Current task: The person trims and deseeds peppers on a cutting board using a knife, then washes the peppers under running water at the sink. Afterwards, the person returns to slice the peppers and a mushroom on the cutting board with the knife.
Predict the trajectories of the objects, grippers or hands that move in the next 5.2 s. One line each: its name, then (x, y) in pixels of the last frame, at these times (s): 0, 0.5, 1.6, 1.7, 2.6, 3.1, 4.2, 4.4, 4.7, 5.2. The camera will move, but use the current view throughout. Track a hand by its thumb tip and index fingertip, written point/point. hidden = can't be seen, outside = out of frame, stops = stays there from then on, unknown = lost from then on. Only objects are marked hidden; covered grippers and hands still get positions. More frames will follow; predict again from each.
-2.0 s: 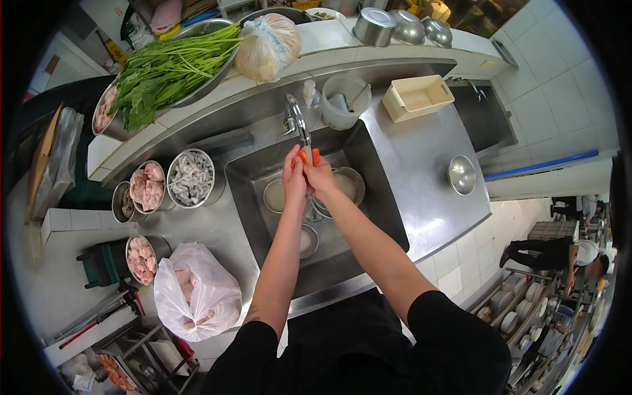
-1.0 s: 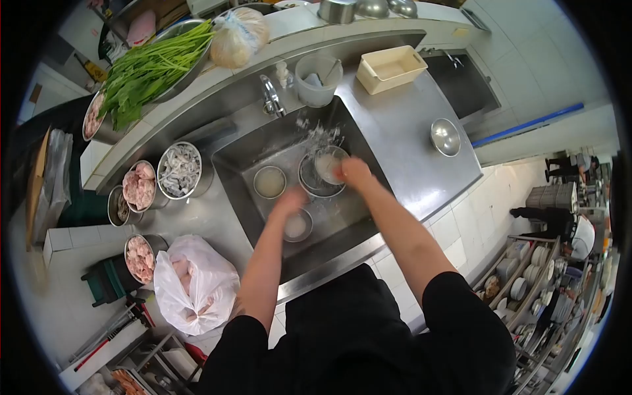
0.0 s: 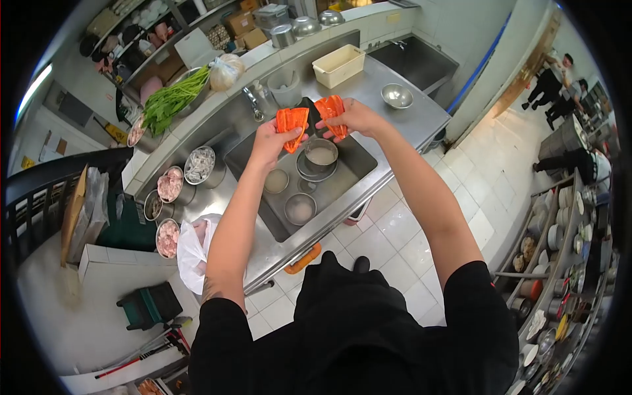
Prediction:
pointed red pepper half: (291, 126) (273, 174) (474, 268) (476, 282) (427, 351) outside hidden outside outside hidden
blunt red pepper half: (332, 115) hidden (492, 294) (493, 310) (424, 384) outside hidden outside outside hidden
left hand: (300, 129)/(300, 120) (273, 163)/(278, 157) (456, 293)/(480, 270) (456, 307)/(481, 280) (396, 371)/(431, 358) outside (376, 363)/(378, 361) (385, 377)/(389, 375) (329, 362)/(328, 356) (327, 376)/(329, 367)
right hand: (327, 121)/(322, 113) (342, 169)/(349, 159) (480, 306)/(493, 285) (479, 320)/(494, 299) (407, 388)/(432, 376) outside unknown

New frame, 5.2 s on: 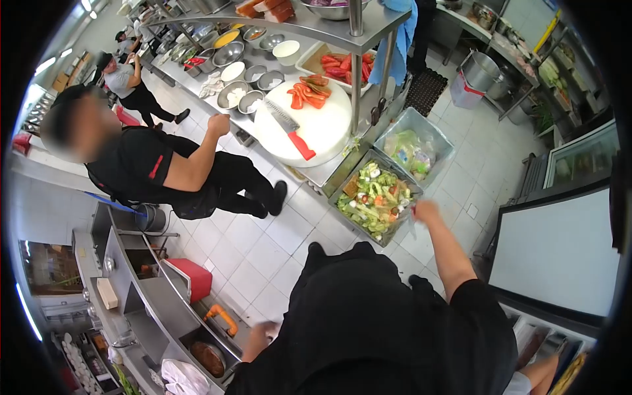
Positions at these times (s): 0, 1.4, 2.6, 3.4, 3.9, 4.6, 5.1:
pointed red pepper half: hidden (271, 125) (277, 104) stops
blunt red pepper half: hidden (298, 123) (266, 109) (331, 145) (336, 154) (272, 122) (253, 115)
left hand: (273, 313)/(269, 309) (265, 126)/(265, 118) (265, 107)/(269, 105) (331, 143)/(335, 138) (336, 155)/(343, 151) (270, 121)/(275, 124) (250, 117)/(254, 111)
right hand: (415, 210)/(417, 205) (301, 134)/(303, 119) (275, 114)/(280, 104) (337, 139)/(336, 130) (349, 143)/(344, 139) (381, 174)/(384, 169) (362, 190)/(363, 199)

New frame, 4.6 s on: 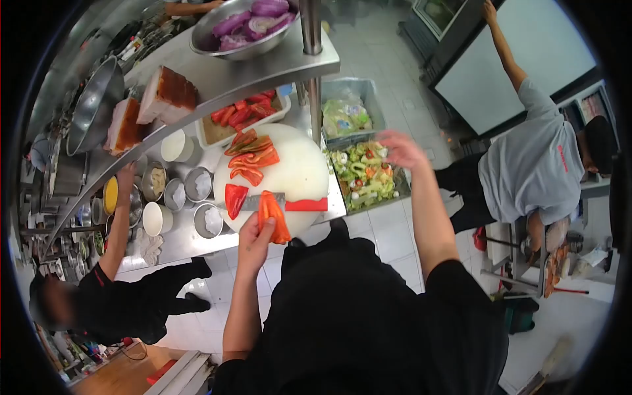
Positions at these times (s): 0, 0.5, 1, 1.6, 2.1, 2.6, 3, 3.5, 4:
pointed red pepper half: (235, 199) (235, 199) (235, 199) (228, 199) (254, 172) (430, 189) (382, 167) (375, 158) (360, 180)
blunt red pepper half: (274, 217) (235, 230) (252, 323) (257, 296) (230, 287) (232, 311) (238, 288) (247, 244) (341, 188)
left hand: (272, 219)/(277, 216) (236, 235)/(230, 227) (247, 317)/(247, 316) (256, 297)/(254, 296) (227, 286)/(226, 284) (228, 303)/(224, 305) (235, 283)/(234, 284) (242, 246)/(240, 234) (338, 187)/(334, 176)
right hand: (391, 157)/(384, 150) (372, 181)/(377, 185) (385, 174)/(386, 171) (234, 212)/(226, 210) (251, 167)/(246, 158) (430, 178)/(432, 176) (389, 160)/(387, 157) (386, 155)/(381, 142) (363, 171)/(361, 169)

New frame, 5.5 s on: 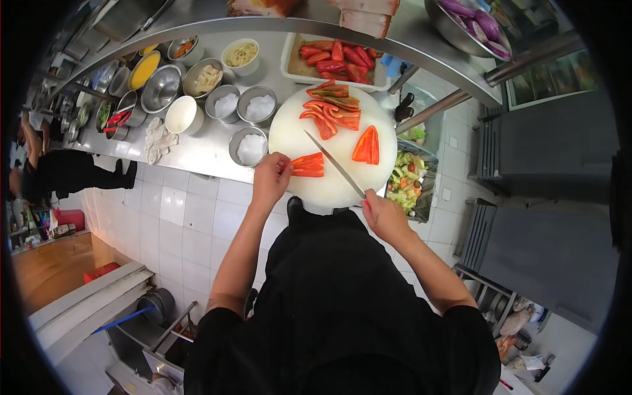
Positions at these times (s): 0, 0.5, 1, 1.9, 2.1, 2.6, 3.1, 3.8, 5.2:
pointed red pepper half: (367, 146) (367, 146) (367, 146) (367, 146) (367, 146) (367, 146) (367, 146) (367, 146) (301, 164)
blunt red pepper half: (307, 166) (307, 169) (307, 167) (297, 169) (294, 171) (293, 170) (295, 174) hidden (249, 152)
red-handled knife: (341, 170) (339, 185) (333, 177) (323, 178) (330, 176) (313, 173) (307, 180) (378, 182) (348, 180)
left hand: (290, 166)/(288, 162) (288, 173)/(284, 170) (294, 179)/(288, 177) (283, 169)/(280, 167) (284, 176)/(279, 178) (283, 173)/(278, 173) (287, 178)/(284, 184) (305, 155)/(304, 149) (296, 170)/(293, 176)
right hand: (363, 204)/(370, 201) (366, 214)/(370, 210) (356, 208)/(361, 204) (349, 205)/(355, 201) (354, 209)/(359, 205) (343, 205)/(349, 202) (338, 207)/(345, 204) (386, 213)/(393, 218) (367, 207)/(372, 204)

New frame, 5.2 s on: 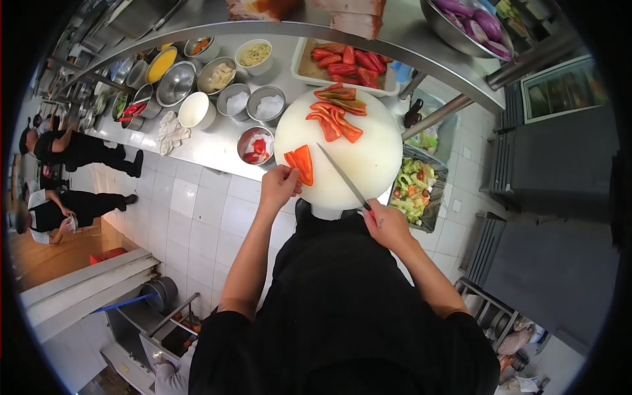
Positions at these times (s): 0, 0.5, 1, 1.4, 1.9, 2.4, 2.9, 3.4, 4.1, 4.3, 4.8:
pointed red pepper half: (300, 164) (307, 161) (307, 161) (314, 156) (303, 154) (283, 165) (287, 165) (291, 169) (303, 179) (304, 180) (297, 176)
red-handled knife: (349, 183) (320, 179) (349, 188) (344, 185) (359, 187) (327, 172) (315, 173) (316, 176) (311, 171) (309, 174) (306, 175)
left hand: (299, 169)/(296, 175) (304, 180)/(303, 193) (296, 168)/(288, 171) (315, 160)/(299, 158) (304, 169)/(295, 151) (275, 172)/(271, 168) (277, 169)/(272, 168) (286, 176)/(280, 174) (300, 190)/(296, 195) (301, 191)/(296, 196) (293, 183)/(289, 185)
right hand: (366, 211)/(372, 209) (341, 206)/(344, 200) (364, 214)/(371, 213) (360, 213)/(365, 207) (376, 220)/(380, 215) (350, 200)/(352, 195) (341, 201)/(342, 193) (341, 207)/(345, 199) (336, 199)/(340, 196) stops

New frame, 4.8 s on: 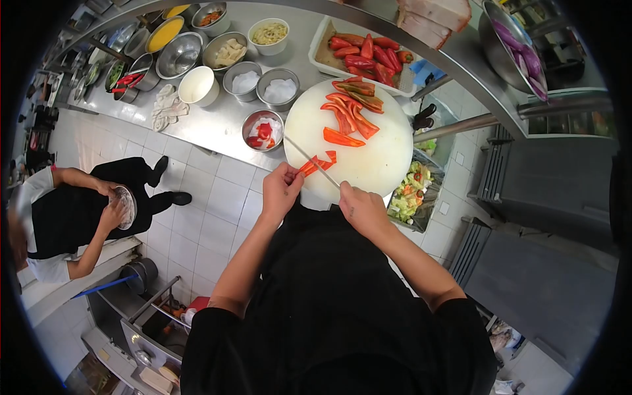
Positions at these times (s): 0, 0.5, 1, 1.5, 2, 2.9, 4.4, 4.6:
pointed red pepper half: (309, 168) (304, 171) (309, 171) (321, 164) (335, 156) (303, 163) (302, 168) (311, 165)
red-handled knife: (318, 168) (334, 183) (320, 177) (331, 203) (346, 181) (327, 170) (345, 184) (335, 170)
left hand: (302, 174)/(297, 176) (296, 174)/(292, 178) (307, 176)/(302, 181) (340, 140)/(345, 136) (329, 135)/(328, 123) (295, 167)/(291, 163) (289, 172)/(288, 169) (298, 169)/(297, 166)
right hand: (345, 199)/(349, 194) (360, 212)/(363, 206) (345, 205)/(350, 200) (356, 218)/(364, 218) (357, 199)/(365, 203) (351, 199)/(355, 193) (366, 214)/(371, 211) (361, 207)/(367, 203)

